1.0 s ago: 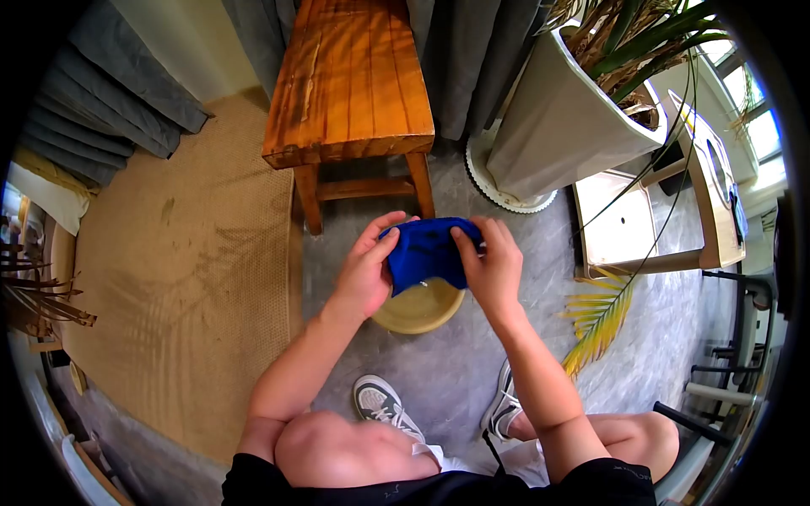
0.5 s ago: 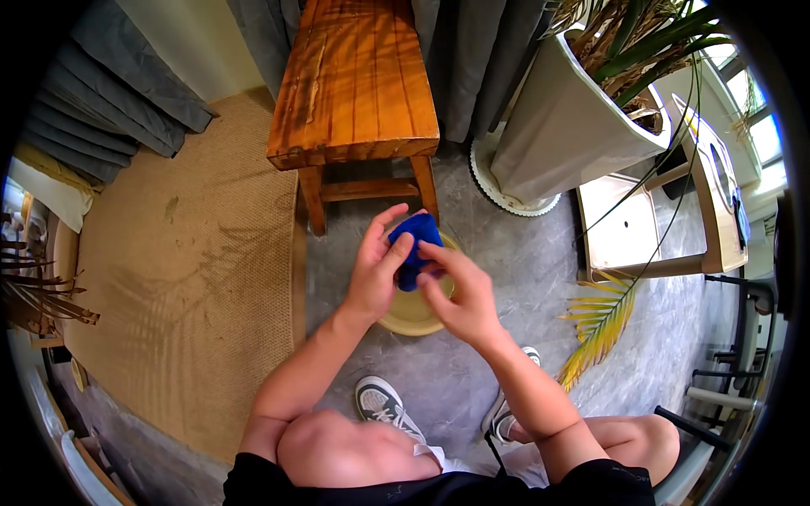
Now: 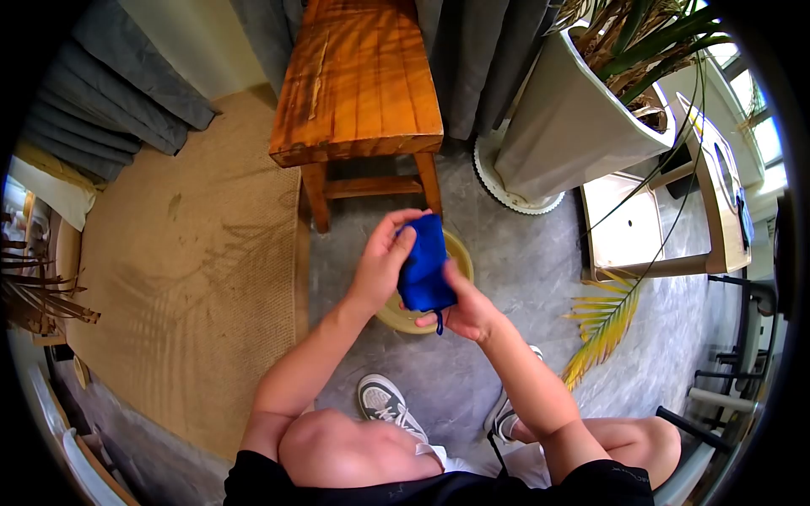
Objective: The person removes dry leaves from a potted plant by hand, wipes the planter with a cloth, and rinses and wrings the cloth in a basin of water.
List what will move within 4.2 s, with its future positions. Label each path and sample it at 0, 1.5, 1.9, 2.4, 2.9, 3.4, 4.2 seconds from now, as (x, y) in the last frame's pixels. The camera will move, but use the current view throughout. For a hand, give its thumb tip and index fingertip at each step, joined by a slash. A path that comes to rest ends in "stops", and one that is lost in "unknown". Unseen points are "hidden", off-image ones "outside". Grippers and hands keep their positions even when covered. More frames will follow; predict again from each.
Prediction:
blue cloth: (425, 263) (419, 281) (419, 287) (415, 250) (401, 255) (416, 264) (355, 304)
left hand: (415, 231)/(422, 213) (410, 289)/(410, 284) (411, 296)/(411, 290) (422, 274)/(419, 234) (366, 222)/(397, 215) (391, 245)/(403, 233) (370, 288)/(369, 281)
right hand: (436, 269)/(411, 277) (424, 281)/(422, 255) (424, 290)/(416, 260) (441, 254)/(433, 245) (457, 251)/(447, 232) (433, 261)/(445, 229) (465, 268)/(467, 265)

